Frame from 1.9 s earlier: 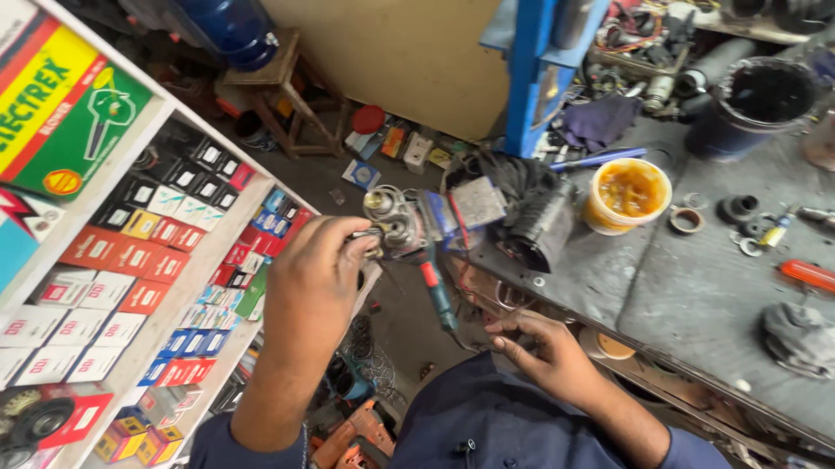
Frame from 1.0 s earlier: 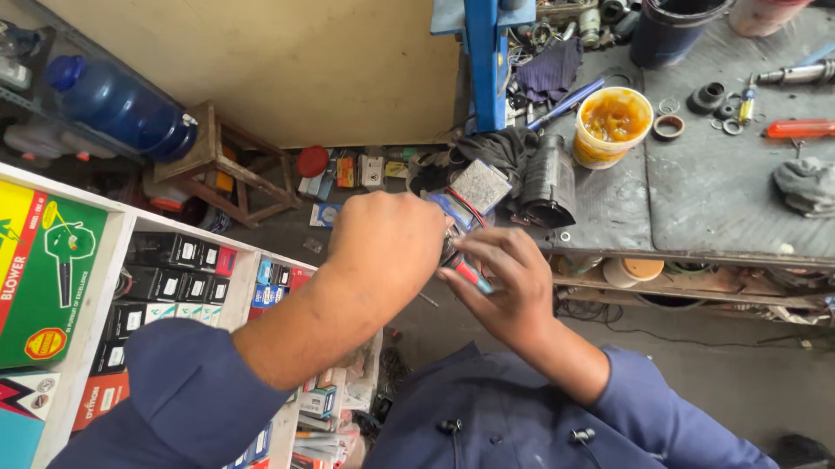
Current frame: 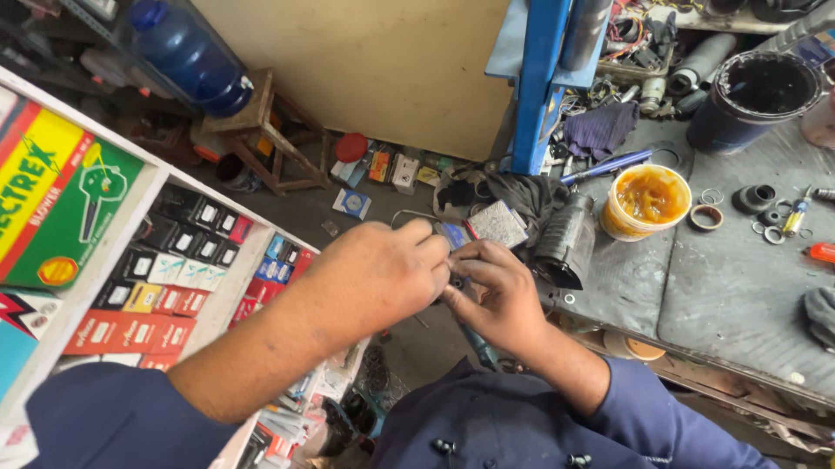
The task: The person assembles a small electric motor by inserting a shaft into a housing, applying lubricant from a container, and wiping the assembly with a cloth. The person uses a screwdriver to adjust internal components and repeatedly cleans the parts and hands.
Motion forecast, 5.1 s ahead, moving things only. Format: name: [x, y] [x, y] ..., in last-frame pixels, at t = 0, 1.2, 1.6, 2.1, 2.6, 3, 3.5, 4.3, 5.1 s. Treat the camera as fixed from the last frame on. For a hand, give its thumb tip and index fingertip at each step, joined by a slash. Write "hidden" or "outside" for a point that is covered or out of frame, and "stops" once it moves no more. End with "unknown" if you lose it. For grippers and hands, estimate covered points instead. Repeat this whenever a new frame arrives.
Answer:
left hand: [417, 286]/[418, 277] [423, 276]/[393, 260] [349, 272]/[333, 279] [362, 342]/[354, 342] [341, 361]/[335, 362] [334, 371]/[327, 373] [344, 373]/[337, 374] [355, 372]/[350, 369] [357, 307]/[354, 289]
right hand: [445, 292]/[451, 265] [468, 297]/[470, 271] [424, 294]/[440, 271] [410, 277]/[437, 282] [415, 283]/[426, 278] [437, 299]/[430, 280] [464, 300]/[432, 273] [408, 255]/[409, 184] [421, 256]/[424, 194]

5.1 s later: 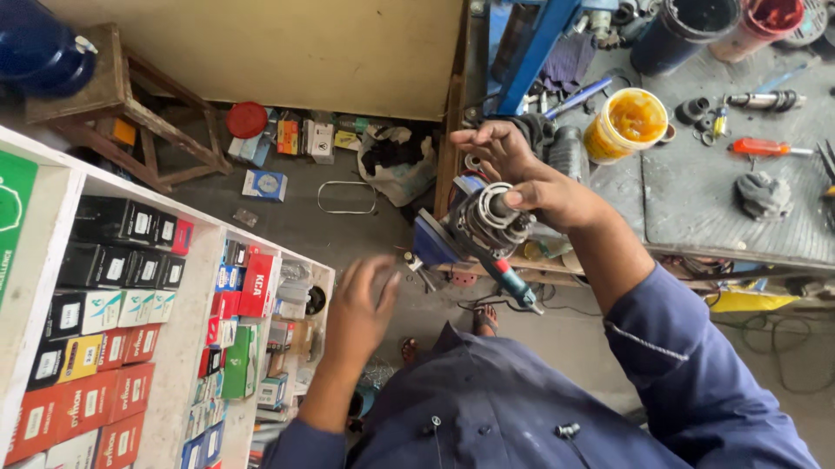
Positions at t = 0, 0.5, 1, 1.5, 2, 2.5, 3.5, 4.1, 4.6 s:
grey cloth rag: [762, 194] [762, 194] [762, 194] [780, 193] [775, 262] outside [726, 192] [747, 193] [829, 270]
left hand: [398, 280]/[387, 262] [499, 192]/[475, 131] [393, 318]/[357, 286] [692, 282]/[712, 266] [760, 248]/[740, 224] outside/[816, 235] [739, 189]/[754, 162] [723, 256]/[747, 199] [806, 309]/[792, 299]
right hand: [510, 202]/[477, 138] [512, 185]/[486, 113] [612, 229]/[650, 178] [787, 197]/[798, 188] [772, 233]/[818, 228] outside/[829, 156] [807, 245]/outside [797, 172]/[769, 171] outside

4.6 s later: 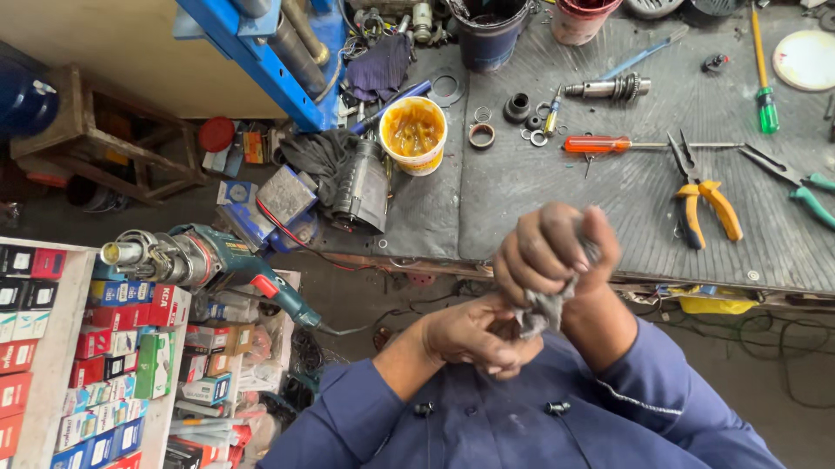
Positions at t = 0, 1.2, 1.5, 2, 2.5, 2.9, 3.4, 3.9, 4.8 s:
grey cloth rag: [545, 305] [468, 292] [495, 311] [519, 289] [638, 184] [612, 186] stops
steel spindle shaft with gear: [608, 89] [608, 89] [608, 89] [608, 89] [608, 89] [594, 79] [468, 114] [280, 166] [415, 255]
left hand: [516, 350]/[525, 335] [493, 300]/[486, 262] [500, 316]/[482, 301] [506, 287]/[555, 275] [419, 294]/[422, 249] [398, 331]/[400, 291] [280, 355]/[287, 329] [161, 314]/[148, 291] [162, 322]/[101, 276]
right hand: [603, 205]/[584, 263] [535, 234]/[441, 290] [504, 373]/[495, 315] [510, 313]/[508, 268] [682, 192]/[675, 152] [584, 97]/[578, 71] [539, 70]/[533, 41] [262, 179]/[254, 137] [417, 256]/[412, 244]

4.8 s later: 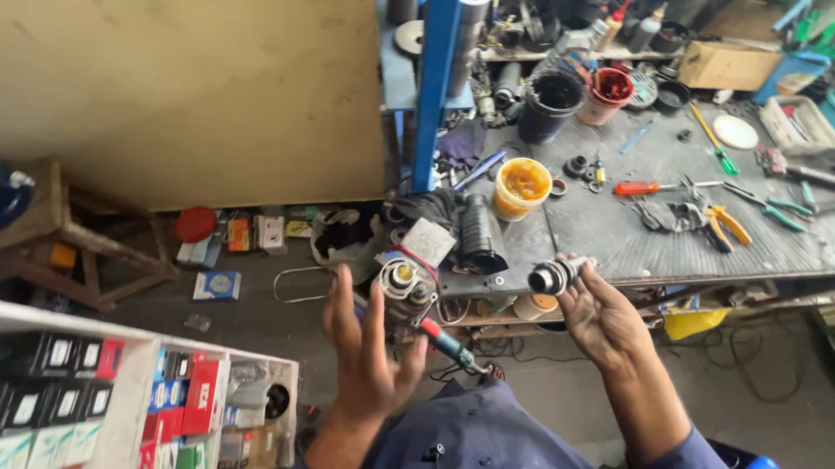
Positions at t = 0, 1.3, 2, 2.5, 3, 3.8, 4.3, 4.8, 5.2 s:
steel spindle shaft with gear: [558, 275] [555, 154] [574, 196] [490, 278] [423, 249] [405, 245] [403, 259] [398, 258] [407, 245]
left hand: [424, 342]/[388, 296] [534, 308]/[534, 290] [547, 316]/[538, 280] [434, 453]/[424, 314] outside/[292, 351] [346, 443]/[277, 341] [352, 429]/[284, 330] [396, 314]/[346, 245] [424, 236]/[432, 217]
right hand: [590, 265]/[574, 259] [547, 151]/[556, 138] [589, 182]/[574, 176] [521, 253]/[509, 229] [442, 244]/[442, 206] [419, 244]/[407, 206] [408, 265]/[397, 232] [415, 269]/[402, 230] [477, 274]/[469, 240]

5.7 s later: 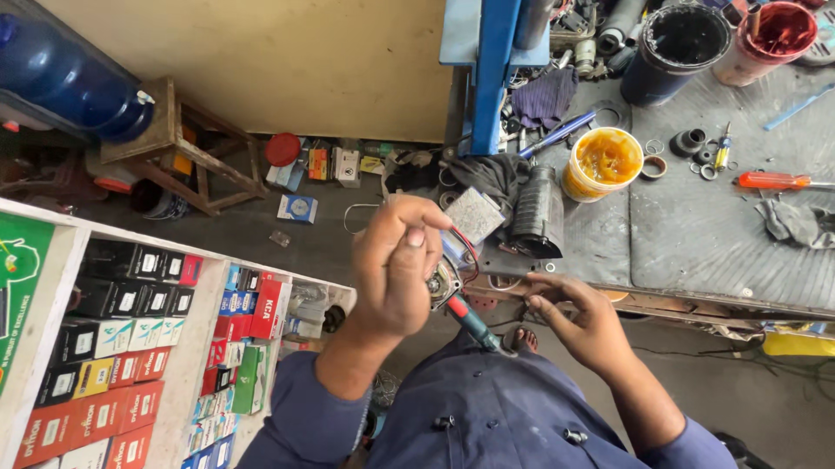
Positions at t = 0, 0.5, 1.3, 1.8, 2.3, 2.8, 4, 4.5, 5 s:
tub of yellow grease: [603, 164] [603, 164] [612, 160] [680, 237] [730, 202] [714, 203] [643, 194] [626, 192] [627, 193]
left hand: [412, 230]/[439, 227] [410, 233]/[441, 216] [614, 291]/[610, 248] [594, 247]/[661, 214] [723, 309]/[683, 233] [663, 274]/[685, 198] [598, 323]/[585, 258] [467, 350]/[379, 301] [498, 349]/[428, 294]
right hand: [533, 305]/[529, 276] [537, 301]/[528, 273] [577, 189]/[622, 122] [660, 267]/[702, 205] [671, 233]/[762, 217] [666, 233]/[762, 169] [612, 218]/[663, 175] [606, 220]/[678, 180] [613, 278]/[669, 250]

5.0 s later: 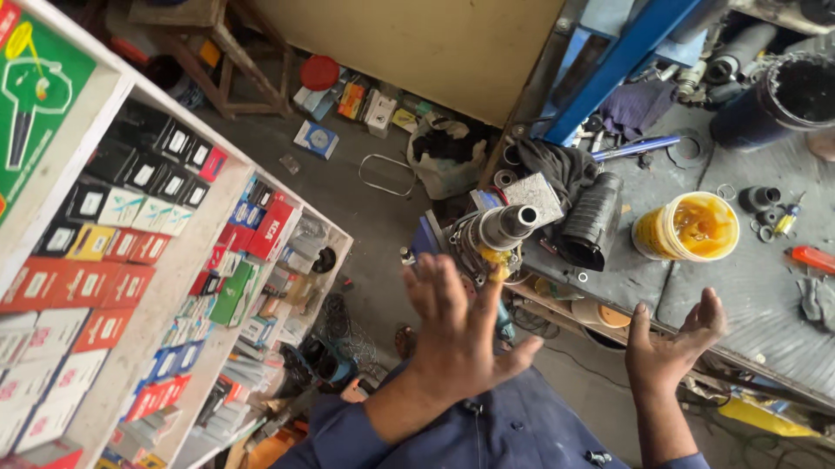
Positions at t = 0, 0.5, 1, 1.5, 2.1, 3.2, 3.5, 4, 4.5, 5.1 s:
left hand: [535, 343]/[491, 268] [488, 328]/[485, 260] [474, 298]/[507, 281] [446, 269]/[482, 257] [505, 333]/[490, 252] [523, 367]/[483, 273] [501, 352]/[491, 281] [411, 283]/[438, 252] [582, 348]/[509, 281] [614, 362]/[595, 293]
right hand: [643, 307]/[714, 298] [609, 324]/[664, 311] [610, 326]/[655, 312] [614, 340]/[660, 326] [605, 334]/[647, 318] [607, 330]/[640, 313] [618, 331]/[648, 313] [632, 327]/[657, 307] [670, 322]/[698, 304] outside

